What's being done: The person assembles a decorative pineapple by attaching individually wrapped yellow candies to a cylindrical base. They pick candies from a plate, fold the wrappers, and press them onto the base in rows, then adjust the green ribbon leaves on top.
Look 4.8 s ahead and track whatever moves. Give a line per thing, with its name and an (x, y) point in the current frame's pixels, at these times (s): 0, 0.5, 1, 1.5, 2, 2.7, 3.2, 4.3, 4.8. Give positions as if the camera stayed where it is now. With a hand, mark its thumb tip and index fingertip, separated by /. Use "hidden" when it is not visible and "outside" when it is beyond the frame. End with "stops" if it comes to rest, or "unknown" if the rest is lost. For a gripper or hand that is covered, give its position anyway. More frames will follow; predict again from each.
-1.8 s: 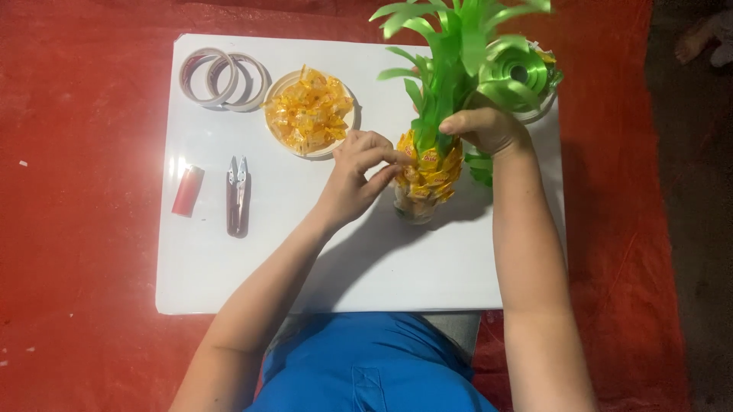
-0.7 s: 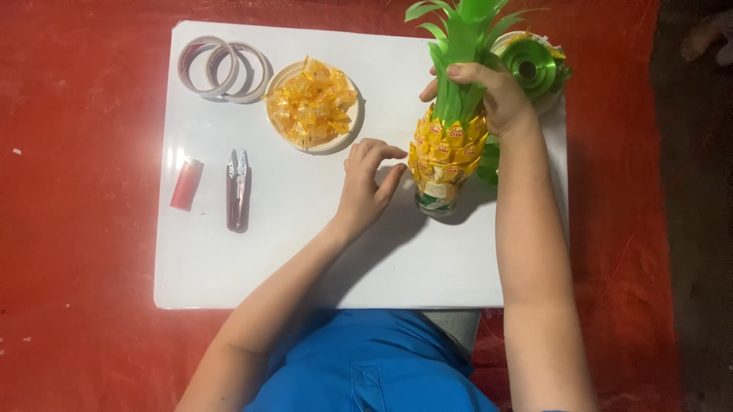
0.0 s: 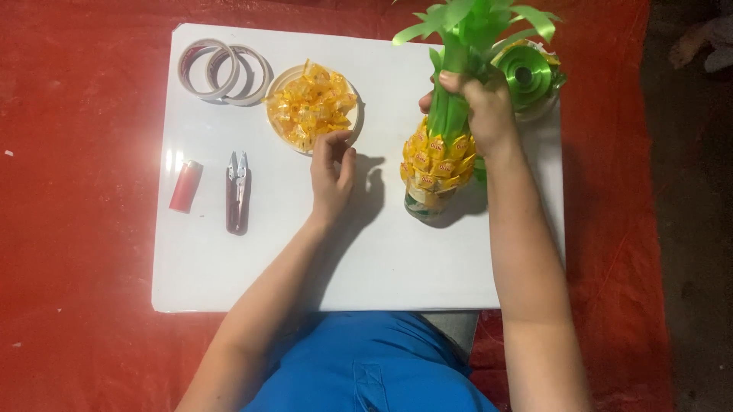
candy pineapple with green ribbon leaves: (446, 128) (455, 96) (454, 100) (445, 90) (441, 88) (454, 79) (455, 80) (444, 90) (449, 98)
left hand: (350, 151)/(349, 138) (396, 182)/(409, 164) (392, 186)/(408, 161) (403, 183)/(397, 154) (396, 179)/(390, 148) (362, 162)/(350, 140) (361, 161)/(350, 135) (362, 157)/(348, 132) (366, 163)/(355, 139)
right hand: (445, 73)/(432, 88) (470, 42)/(449, 53) (469, 42)/(450, 56) (454, 26)/(448, 40) (447, 23)/(447, 30) (461, 27)/(452, 40) (460, 32)/(454, 40) (444, 70)/(453, 35) (416, 107)/(480, 68)

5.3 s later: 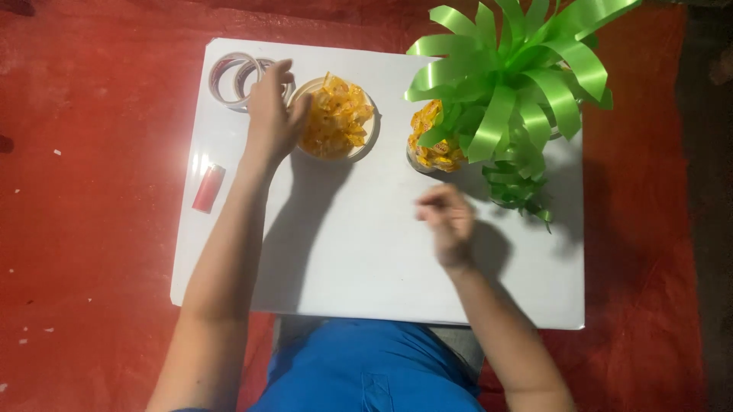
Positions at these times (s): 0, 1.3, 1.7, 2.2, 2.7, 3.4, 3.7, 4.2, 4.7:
yellow wrapped candy: hidden (318, 133) (380, 178) stops
yellow wrapped candy: hidden (313, 129) (374, 176) (371, 177) (361, 177) (369, 173) (372, 168) (376, 166) (369, 170)
left hand: (305, 93)/(289, 63) (314, 105)/(313, 98) (371, 159)/(367, 166) (380, 186)/(378, 164) (369, 175)/(373, 177) (369, 177)/(372, 160) (365, 174)/(364, 156) (372, 175)/(368, 172) (370, 180)/(367, 182)
right hand: (428, 205)/(428, 200) (371, 194)/(365, 192) (375, 184)/(377, 172) (385, 176)/(381, 182) (375, 182)/(372, 187) (378, 184)/(379, 177) (378, 184)/(380, 171) (376, 186)/(385, 166) (378, 180)/(378, 165)

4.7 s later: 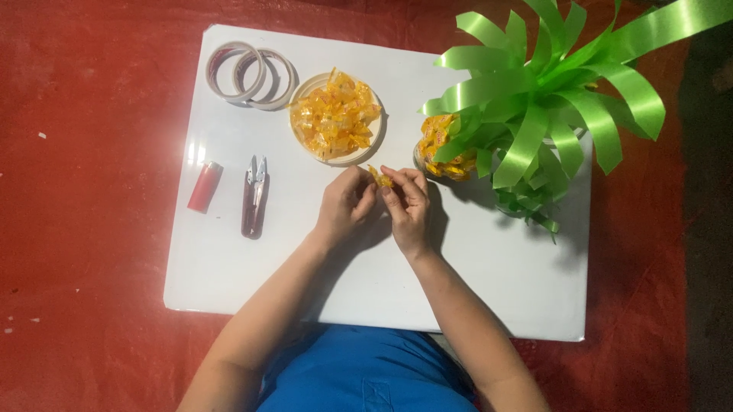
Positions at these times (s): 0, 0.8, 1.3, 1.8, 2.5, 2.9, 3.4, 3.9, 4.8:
yellow wrapped candy: (376, 175) (378, 181) (367, 177) (304, 110) hidden hidden hidden hidden hidden
left hand: (376, 186)/(373, 188) (380, 189)/(378, 192) (359, 180)/(359, 181) (313, 100)/(314, 99) (376, 176)/(375, 175) (374, 179)/(377, 180) (387, 193)/(384, 180) (392, 196)/(391, 184) (385, 184)/(386, 192)
right hand: (384, 186)/(385, 171) (388, 181)/(381, 194) (399, 182)/(386, 185) (393, 185)/(387, 173) (402, 179)/(392, 175) (393, 181)/(393, 183) (399, 181)/(394, 186) (389, 186)/(390, 190) (396, 185)/(390, 185)

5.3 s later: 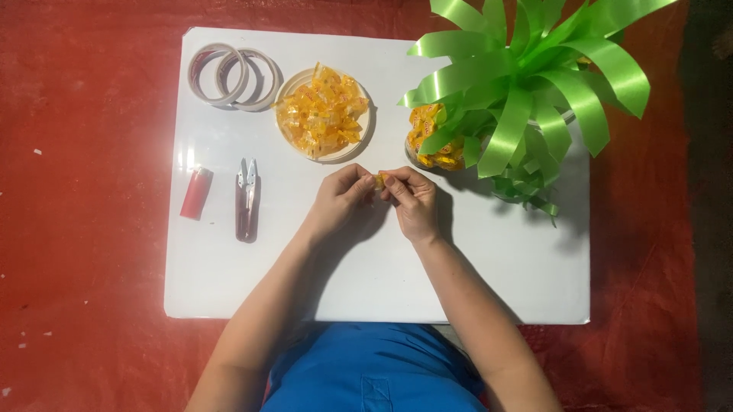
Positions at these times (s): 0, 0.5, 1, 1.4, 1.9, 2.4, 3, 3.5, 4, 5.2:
yellow wrapped candy: (379, 181) (376, 180) (375, 183) (376, 180) (377, 182) (370, 191) (390, 188) (393, 170) (378, 173) (372, 176)
left hand: (373, 176)/(375, 186) (374, 179)/(367, 184) (365, 171)/(362, 193) (369, 172)/(366, 178) (365, 171)/(365, 191) (377, 191)/(378, 211) (380, 188)/(391, 201) (382, 202)/(398, 182) (362, 174)/(369, 162) (375, 172)/(376, 178)
right hand: (386, 174)/(381, 173) (385, 175)/(382, 177) (380, 178)/(378, 178) (382, 177)/(381, 176) (392, 171)/(387, 177) (380, 190)/(380, 185) (403, 178)/(384, 173) (392, 176)/(385, 165) (378, 178)/(369, 178) (373, 186)/(375, 189)

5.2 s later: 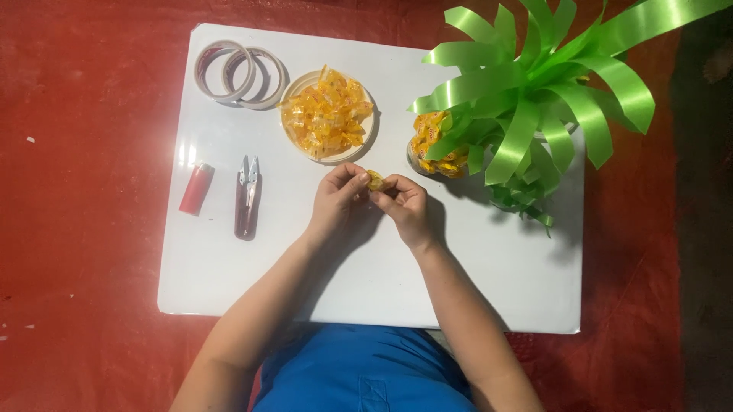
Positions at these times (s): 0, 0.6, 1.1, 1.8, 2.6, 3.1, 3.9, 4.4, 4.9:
yellow wrapped candy: (373, 180) (374, 186) (357, 178) (374, 194) (379, 194) (370, 188) (375, 192) stops
left hand: (377, 176)/(377, 182) (378, 183)/(376, 184) (357, 176)/(354, 176) (377, 193)/(375, 193) (377, 198)/(374, 199) (370, 194)/(369, 196) (369, 195)/(367, 194) (373, 197)/(369, 199) (368, 188)/(372, 192)
right hand: (373, 190)/(375, 193) (366, 195)/(376, 203) (371, 190)/(358, 185) (375, 195)/(373, 185) (381, 191)/(381, 187) (374, 187)/(373, 186) (385, 181)/(377, 185) (374, 194)/(377, 195) (375, 191)/(381, 193)

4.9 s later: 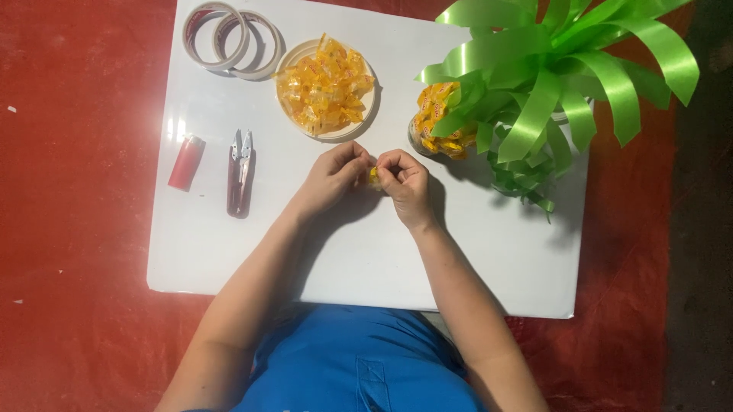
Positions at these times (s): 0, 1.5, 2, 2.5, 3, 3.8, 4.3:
yellow wrapped candy: (373, 175) (379, 168) (382, 172) (376, 158) (367, 164) (374, 160) (364, 163)
left hand: (368, 167)/(371, 171) (375, 158)/(373, 164) (376, 175)/(374, 174) (369, 159)/(373, 150) (371, 160)/(369, 163) (370, 159)/(377, 160) (363, 149)/(362, 157)
right hand: (375, 170)/(381, 173) (375, 174)/(379, 183) (397, 155)/(379, 174) (383, 165)/(392, 160) (380, 166)/(381, 163) (382, 164)/(383, 164) (378, 167)/(377, 168)

